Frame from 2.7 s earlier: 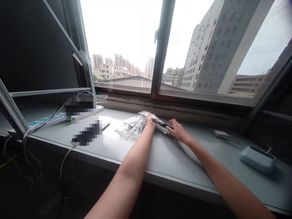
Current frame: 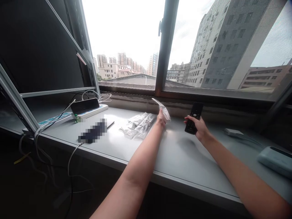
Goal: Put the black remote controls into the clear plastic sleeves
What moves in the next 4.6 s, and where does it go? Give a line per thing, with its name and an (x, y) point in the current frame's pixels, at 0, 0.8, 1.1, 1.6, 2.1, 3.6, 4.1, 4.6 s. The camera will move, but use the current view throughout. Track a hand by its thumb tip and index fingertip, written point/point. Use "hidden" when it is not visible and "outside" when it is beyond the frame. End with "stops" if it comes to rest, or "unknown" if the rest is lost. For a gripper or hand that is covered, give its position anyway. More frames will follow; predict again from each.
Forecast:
black remote control: (194, 118) (190, 113) (191, 113) (194, 118) (182, 119) (176, 111) (172, 114) (169, 117)
clear plastic sleeve: (162, 109) (164, 111) (162, 110) (159, 113) (157, 111) (161, 113) (156, 113) (161, 107)
left hand: (161, 107)/(166, 109) (162, 107)/(166, 108) (164, 108)/(166, 109) (168, 108)/(164, 110) (169, 114)/(163, 110) (156, 106)/(168, 108) (150, 106)/(156, 106) (158, 105)/(167, 106)
right hand: (187, 116)/(192, 116) (185, 114)/(192, 113) (193, 110)/(190, 113) (195, 117)/(190, 117) (178, 119)/(179, 119) (173, 121)/(178, 114) (179, 122)/(176, 115) (180, 124)/(175, 119)

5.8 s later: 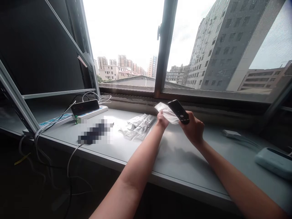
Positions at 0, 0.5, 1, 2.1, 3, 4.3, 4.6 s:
black remote control: (178, 112) (177, 112) (174, 113) (172, 115) (178, 112) (177, 114) (179, 117)
clear plastic sleeve: (167, 113) (166, 115) (165, 116) hidden (167, 112) (157, 113) (156, 113)
left hand: (162, 109)/(169, 105) (155, 109)/(167, 104) (155, 106)/(164, 105) unknown
right hand: (182, 120)/(183, 115) (179, 121)/(181, 116) (176, 122)/(178, 118) (175, 124)/(176, 120) (179, 121)/(181, 117) (177, 121)/(180, 114) unknown

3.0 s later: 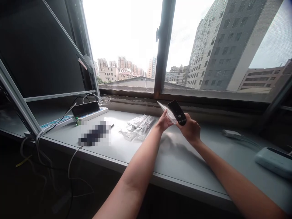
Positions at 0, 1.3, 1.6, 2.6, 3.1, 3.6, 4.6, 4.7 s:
black remote control: (177, 113) (176, 114) (178, 117) (187, 129) (184, 126) (179, 125) (192, 130) (191, 130)
clear plastic sleeve: (167, 113) (157, 114) (156, 113) (155, 114) (158, 112) (160, 112) (170, 124) (171, 125)
left hand: (167, 110)/(174, 110) (154, 111)/(160, 109) (153, 111)/(159, 109) (153, 111)/(157, 109) (156, 110)/(161, 108) (158, 110)/(166, 109) (172, 124)/(167, 114) unknown

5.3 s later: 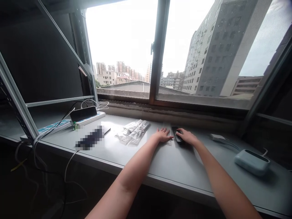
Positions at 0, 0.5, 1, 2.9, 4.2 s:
black remote control: (179, 136) (177, 136) (176, 136) (170, 135) (170, 135)
clear plastic sleeve: (167, 136) (167, 138) (168, 138) (158, 137) (158, 137)
right hand: (177, 132)/(177, 131) (176, 132)/(177, 131) (175, 132)/(177, 131) (169, 132)/(169, 130) (168, 124)/(167, 124)

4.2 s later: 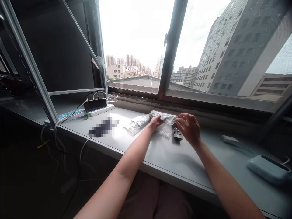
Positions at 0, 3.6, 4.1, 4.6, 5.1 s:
black remote control: (163, 118) (201, 125) (194, 129) (192, 134) (190, 134)
clear plastic sleeve: (164, 118) hidden (160, 120) (160, 122) (166, 132)
right hand: (177, 120)/(176, 120) (212, 118)/(204, 120) (192, 125)/(188, 128) (187, 134)/(185, 127) (176, 130)/(174, 125)

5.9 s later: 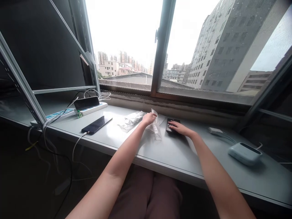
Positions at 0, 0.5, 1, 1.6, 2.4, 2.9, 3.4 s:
clear plastic sleeve: (156, 124) (170, 126) (176, 120) (179, 121) (165, 117) (155, 121) (155, 122)
left hand: (154, 119)/(157, 118) (172, 127)/(176, 123) (168, 124)/(164, 124) (167, 121)/(163, 124) (157, 118)/(156, 119) (150, 116)/(150, 117) (152, 119)/(148, 119)
right hand: (168, 126)/(167, 123) (176, 113)/(175, 115) (189, 111)/(189, 113) (197, 111)/(197, 114) (199, 113)/(195, 115) (188, 116)/(184, 116) (175, 123)/(176, 123)

